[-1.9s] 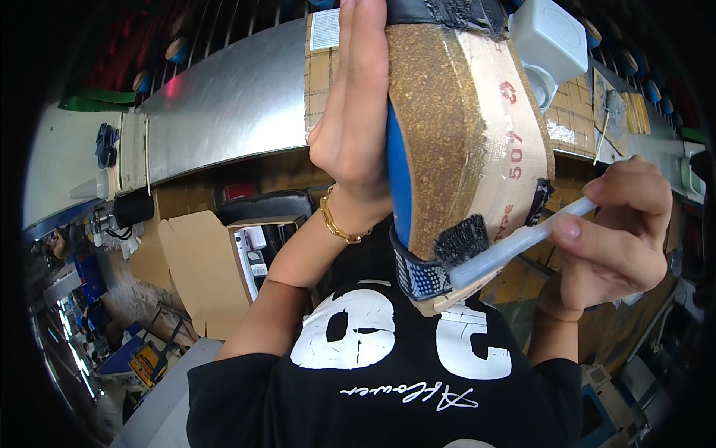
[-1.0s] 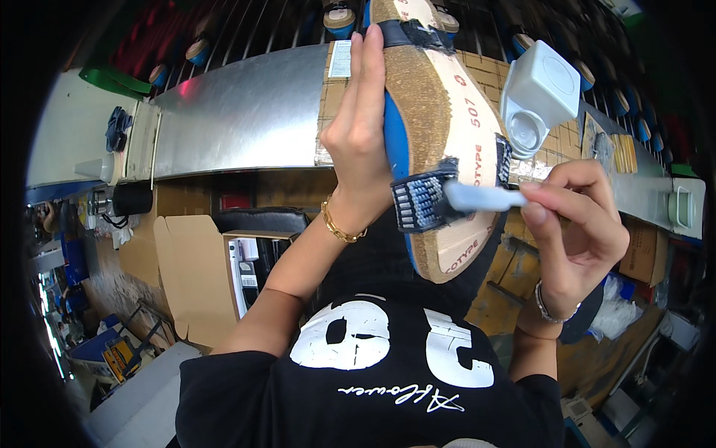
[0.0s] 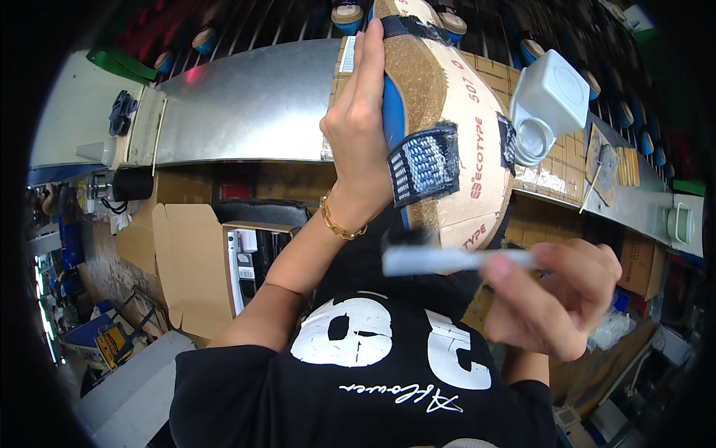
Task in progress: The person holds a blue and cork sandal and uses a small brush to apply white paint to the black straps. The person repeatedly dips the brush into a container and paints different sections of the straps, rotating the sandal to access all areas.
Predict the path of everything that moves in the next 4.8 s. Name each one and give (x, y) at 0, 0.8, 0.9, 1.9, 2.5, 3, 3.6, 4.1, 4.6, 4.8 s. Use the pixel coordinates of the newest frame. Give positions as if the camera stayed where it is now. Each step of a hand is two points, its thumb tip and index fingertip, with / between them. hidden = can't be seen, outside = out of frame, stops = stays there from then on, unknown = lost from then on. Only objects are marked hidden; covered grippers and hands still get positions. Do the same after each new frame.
blue and cork sandal with woven strap: (445, 134) (420, 156) (414, 156) (379, 125) (406, 149) (493, 175) (495, 181) (469, 155) (477, 161) (480, 168)
small white brush with black bristles: (464, 261) (487, 243) (476, 258) (548, 150) (563, 150) (550, 140) (552, 192) (523, 158) (550, 137) (541, 138)
left hand: (425, 96)/(376, 22) (427, 119)/(414, 56) (427, 122)/(415, 60) (276, 74)/(390, 58) (355, 77)/(433, 96) (452, 125)/(499, 155) (458, 133)/(509, 176) (385, 69)/(497, 102) (417, 83)/(501, 111) (417, 71)/(503, 103)
right hand: (493, 260)/(496, 251) (500, 250)/(498, 237) (498, 249)/(498, 235) (560, 165)/(561, 159) (571, 163)/(573, 153) (561, 156)/(578, 141) (566, 196)/(577, 173) (533, 177)/(549, 155) (563, 166)/(576, 147) (554, 149)/(563, 130)

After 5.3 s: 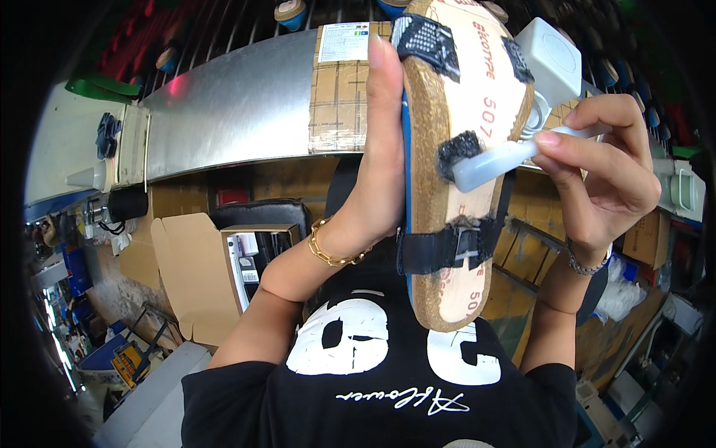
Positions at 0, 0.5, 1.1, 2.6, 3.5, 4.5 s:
blue and cork sandal with woven strap: (461, 157) (445, 157) (436, 150) (392, 106) (434, 149) (422, 133)
small white brush with black bristles: (515, 153) (507, 205) (503, 207) (486, 239) (481, 216) (424, 127)
left hand: (361, 33)/(490, 63) (314, 39)/(464, 45) (319, 33)/(456, 38) (277, 33)/(380, 12) (368, 22)/(459, 51) (379, 40)/(445, 66)
right hand: (535, 158)/(541, 136) (526, 215)/(533, 180) (523, 222)/(530, 185) (492, 229)/(493, 214) (493, 220)/(493, 199) (439, 152)/(423, 155)

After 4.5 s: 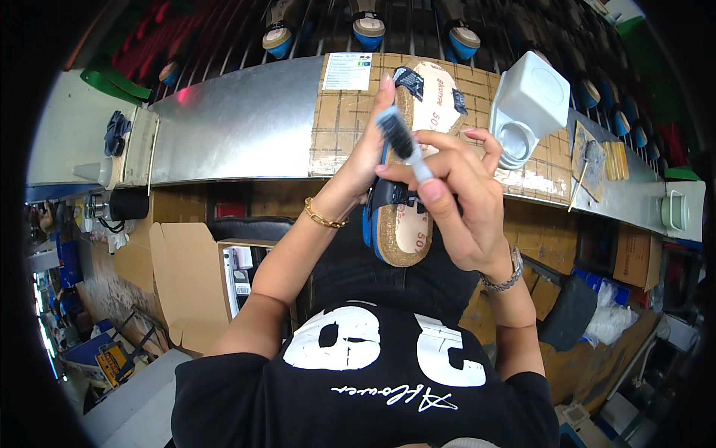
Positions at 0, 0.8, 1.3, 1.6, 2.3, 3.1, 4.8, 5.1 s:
blue and cork sandal with woven strap: (414, 162) (211, 108) (193, 36) (196, 60) stops
blue and cork sandal with handwritten number: (279, 30) (279, 30) (279, 30) (279, 30) (242, 23) (280, 80) (472, 212) (468, 207)
small white brush with black bristles: (414, 159) (604, 186) (592, 184) (598, 190) (625, 213) (533, 147) (547, 190) (535, 221)
left hand: (380, 76)/(439, 100) (186, 121)/(239, 91) (174, 43)/(215, 33) (183, 56)/(205, 54) (235, 11)/(239, 7) (176, 146)/(219, 79) (434, 207)/(457, 147) (428, 190)/(448, 139)
right hand: (425, 181)/(412, 183) (591, 187)/(603, 188) (587, 187)/(604, 187) (598, 192)/(615, 193) (632, 205)/(621, 194) (542, 162)/(544, 153) (561, 194)/(568, 169) (553, 215)/(558, 189)

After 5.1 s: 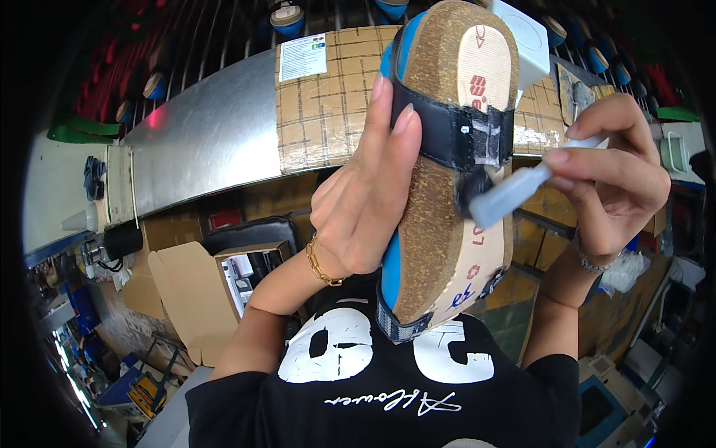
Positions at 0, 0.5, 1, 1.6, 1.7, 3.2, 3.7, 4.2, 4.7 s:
blue and cork sandal with handwritten number: (450, 174) (431, 147) (432, 149) (426, 151) (426, 154) (405, 141) (391, 120) (380, 132) (372, 155)
small white brush with black bristles: (528, 181) (507, 121) (515, 142) (499, 219) (487, 233) (479, 205) (441, 236) (427, 263) (469, 239)
left hand: (401, 163)/(407, 102) (396, 144)/(342, 57) (403, 147)/(344, 64) (403, 112)/(322, 35) (398, 104)/(314, 35) (404, 114)/(315, 28) (381, 103)/(290, 39) (363, 106)/(318, 41) (381, 119)/(356, 53)
right hand: (549, 172)/(550, 141) (532, 141)/(536, 117) (531, 145)/(539, 117) (504, 219)/(515, 196) (499, 228)/(508, 212) (493, 207)/(498, 178) (473, 228)/(462, 219) (454, 246)/(434, 246) (478, 219)/(473, 203)

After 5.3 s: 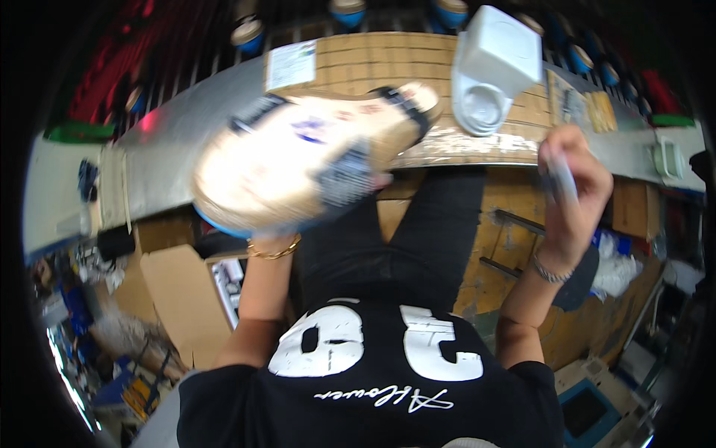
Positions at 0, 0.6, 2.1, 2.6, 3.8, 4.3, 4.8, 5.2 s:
blue and cork sandal with handwritten number: (308, 157) (305, 147) (418, 183) (395, 160) (392, 177) (387, 178) (360, 160) (324, 141)
small white brush with black bristles: (562, 179) (509, 122) (475, 203) (443, 127) (450, 218) (450, 234) (430, 155) (433, 230)
left hand: (349, 161)/(329, 100) (233, 108)/(347, 86) (303, 137)/(449, 137) (269, 114)/(410, 91) (263, 96)/(396, 65) (255, 89)/(380, 53) (217, 112)/(317, 46) (169, 179)/(216, 77)
right hand: (545, 173)/(544, 153) (522, 124)/(514, 129) (501, 180)/(498, 154) (462, 148)/(476, 122) (474, 223)/(467, 188) (474, 249)/(466, 208) (456, 157)/(451, 132) (450, 237)/(443, 217)

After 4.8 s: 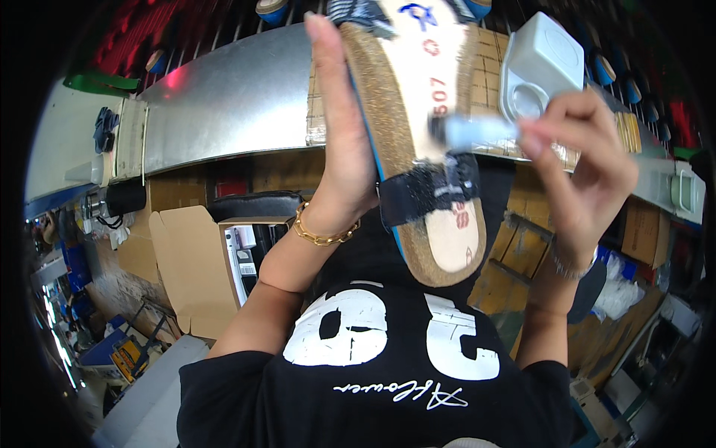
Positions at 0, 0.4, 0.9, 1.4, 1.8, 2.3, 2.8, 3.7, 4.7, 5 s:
blue and cork sandal with handwritten number: (420, 129) (384, 104) (381, 107) (421, 124) (436, 138) (428, 136) (255, 78) (192, 27) stops
blue and cork sandal with black straps: (271, 9) (271, 9) (271, 9) (271, 9) (271, 9) (271, 9) (271, 9) (260, 4) (327, 125) (433, 160)
small white brush with black bristles: (498, 132) (489, 206) (487, 196) (479, 240) (480, 219) (518, 178) (536, 87) (526, 124) (544, 122) (585, 109)
left hand: (293, 44)/(393, 11) (217, 108)/(282, 20) (238, 60)/(337, 8) (327, 10)/(431, 19) (355, 4)/(452, 30) (365, 11)/(457, 45) (202, 69)/(250, 40) (278, 5)/outside (410, 104)/(321, 32) (449, 147)/(398, 79)
right hand: (521, 139)/(521, 114) (500, 217)/(504, 193) (511, 212)/(503, 185) (506, 232)/(497, 216) (493, 216)/(491, 200) (530, 178)/(534, 148) (533, 102)/(536, 84) (524, 125)/(520, 112) (555, 132)/(549, 134) (593, 125)/(602, 109)

